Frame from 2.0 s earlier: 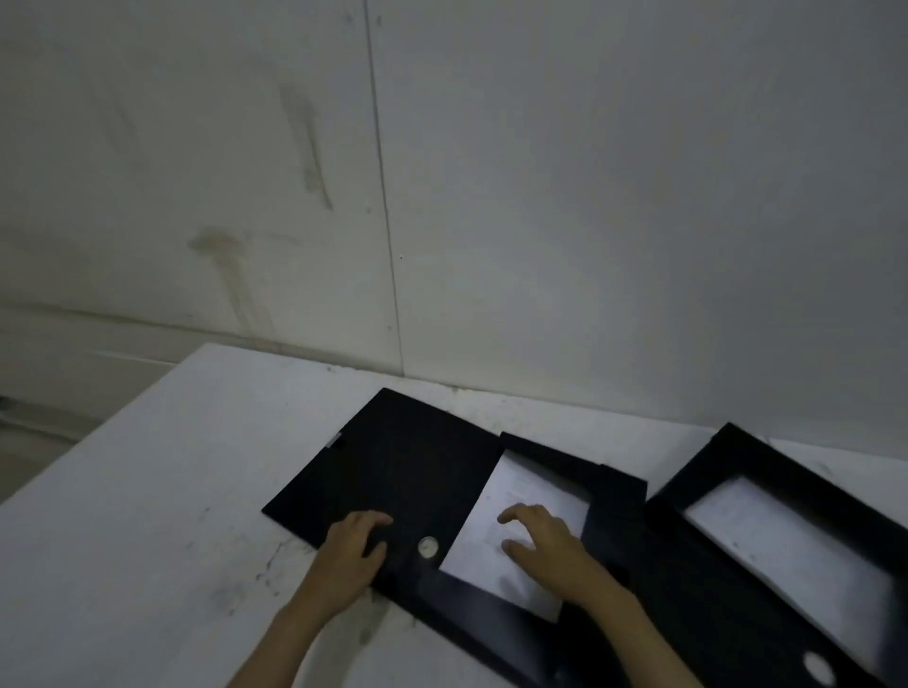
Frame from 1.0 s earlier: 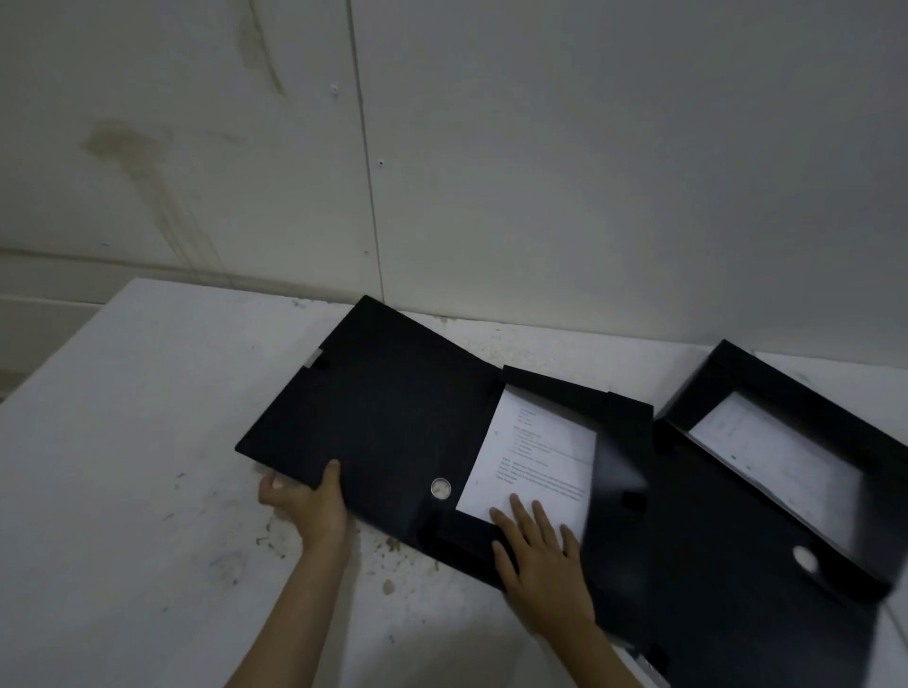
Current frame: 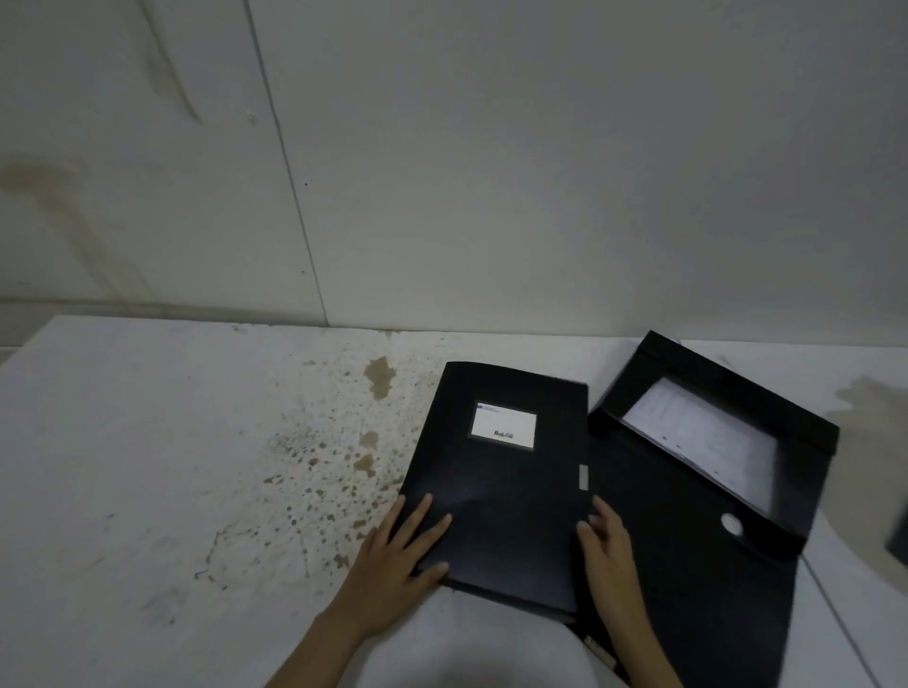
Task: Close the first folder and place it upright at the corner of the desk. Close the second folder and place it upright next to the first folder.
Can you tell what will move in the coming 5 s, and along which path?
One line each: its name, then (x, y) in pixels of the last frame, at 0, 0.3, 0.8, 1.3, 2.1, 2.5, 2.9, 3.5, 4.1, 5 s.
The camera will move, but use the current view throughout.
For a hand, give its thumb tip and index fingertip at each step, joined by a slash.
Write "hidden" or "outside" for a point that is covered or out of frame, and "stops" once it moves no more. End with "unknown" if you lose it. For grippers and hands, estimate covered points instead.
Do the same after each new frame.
black box folder: (497, 482) (497, 482) (456, 496) (184, 395) outside outside outside stops
left hand: (448, 562)/(449, 508) (443, 532)/(443, 498) (391, 493)/(373, 503) outside outside outside outside outside outside (522, 554)/(541, 562)
right hand: (571, 523)/(587, 486) (537, 519)/(568, 473) (512, 523)/(529, 468) (236, 425)/(273, 329) outside outside outside outside (3, 405)/outside (637, 606)/(622, 596)

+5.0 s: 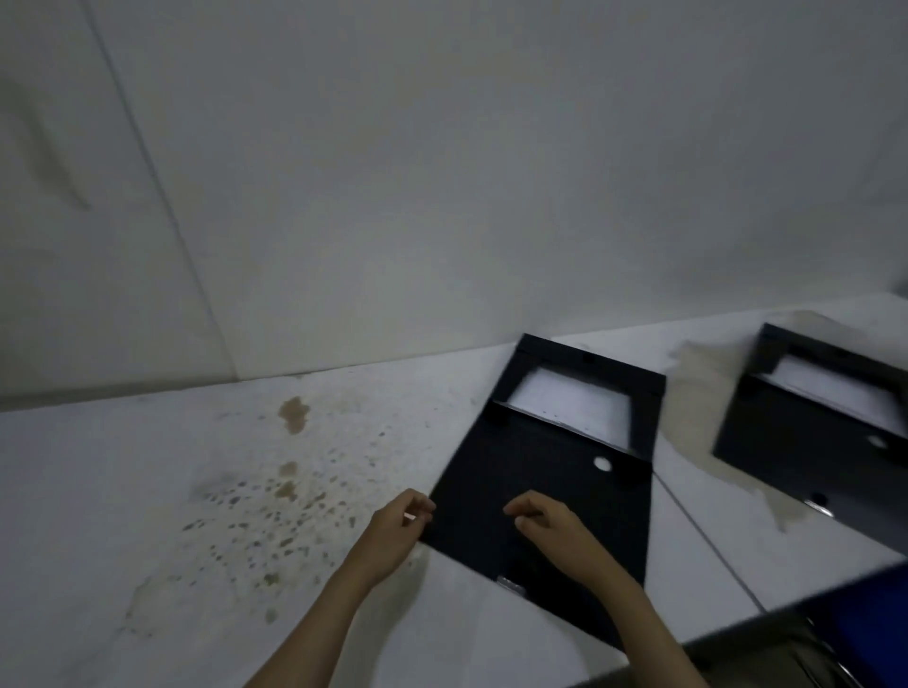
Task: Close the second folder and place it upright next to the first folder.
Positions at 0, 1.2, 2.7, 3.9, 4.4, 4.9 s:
black box folder: (560, 468) (564, 428) (615, 398) (616, 399) (609, 402) (566, 428)
left hand: (426, 515)/(441, 514) (514, 475)/(497, 443) (548, 419)/(540, 413) (603, 450)/(580, 421) (604, 450)/(572, 416) (543, 461)/(492, 456)
right hand: (519, 525)/(504, 518) (605, 461)/(593, 440) (576, 467)/(568, 462) (652, 406)/(648, 389) (624, 403)/(627, 376) (588, 428)/(595, 427)

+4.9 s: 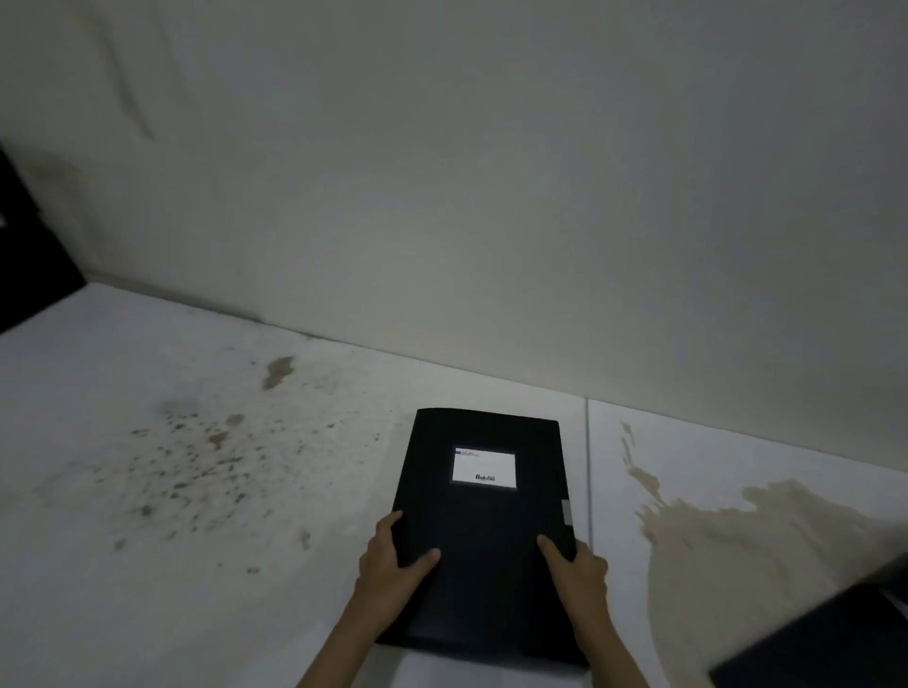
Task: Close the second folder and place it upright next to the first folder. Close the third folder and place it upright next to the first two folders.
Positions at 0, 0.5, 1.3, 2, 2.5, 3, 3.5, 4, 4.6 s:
black box folder: (485, 528) (71, 468) outside outside outside outside outside outside outside
left hand: (441, 550)/(401, 509) (16, 527)/outside outside outside outside outside outside outside outside
right hand: (538, 541)/(564, 543) (210, 420)/(231, 431) (44, 314)/(69, 344) outside/(0, 255) outside unknown

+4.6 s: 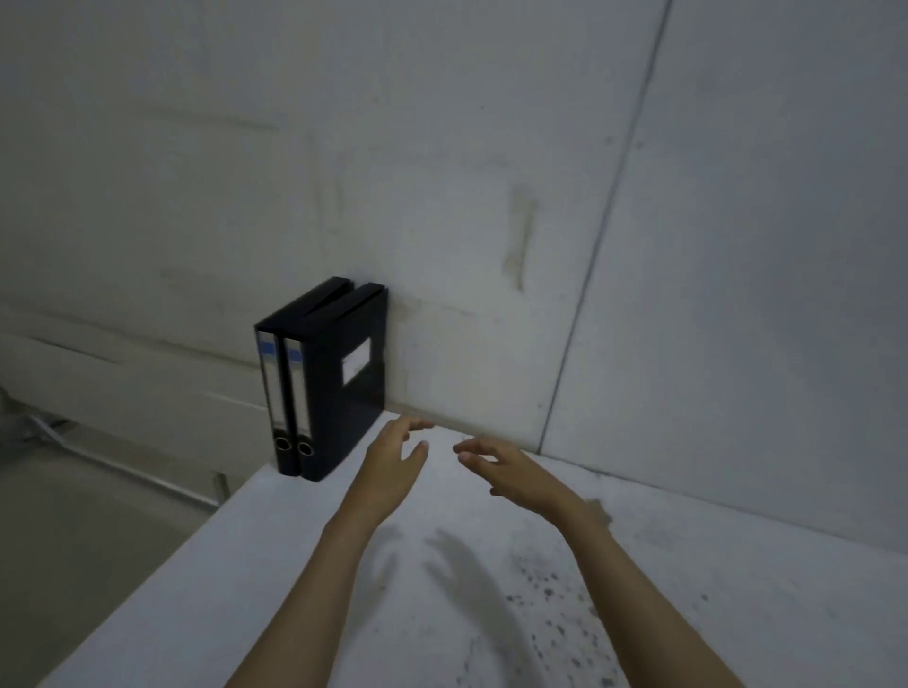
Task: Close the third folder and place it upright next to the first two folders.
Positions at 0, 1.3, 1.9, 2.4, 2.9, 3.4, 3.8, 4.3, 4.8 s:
left hand: (425, 443)/(434, 425) outside outside outside outside outside outside outside outside
right hand: (457, 451)/(451, 448) outside outside outside outside outside outside outside outside

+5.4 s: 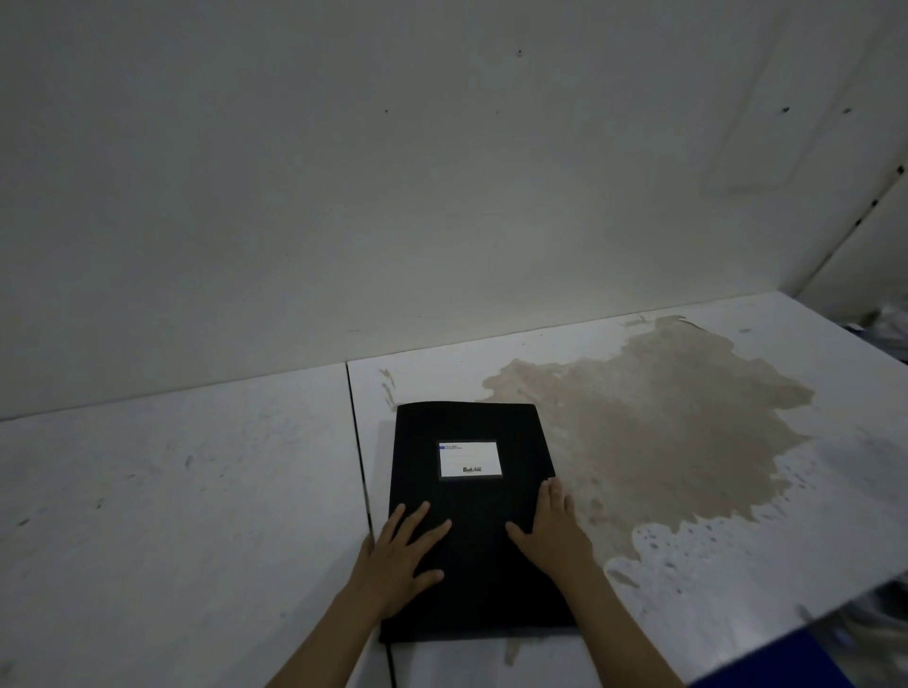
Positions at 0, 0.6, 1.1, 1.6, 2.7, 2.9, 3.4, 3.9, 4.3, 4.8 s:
black box folder: (475, 514) (421, 519) outside outside outside outside hidden outside outside outside
left hand: (443, 572)/(447, 514) (378, 554)/(342, 511) outside outside outside outside outside outside outside outside
right hand: (508, 519)/(550, 477) (475, 533)/(513, 492) (115, 525)/(161, 446) outside outside outside unknown

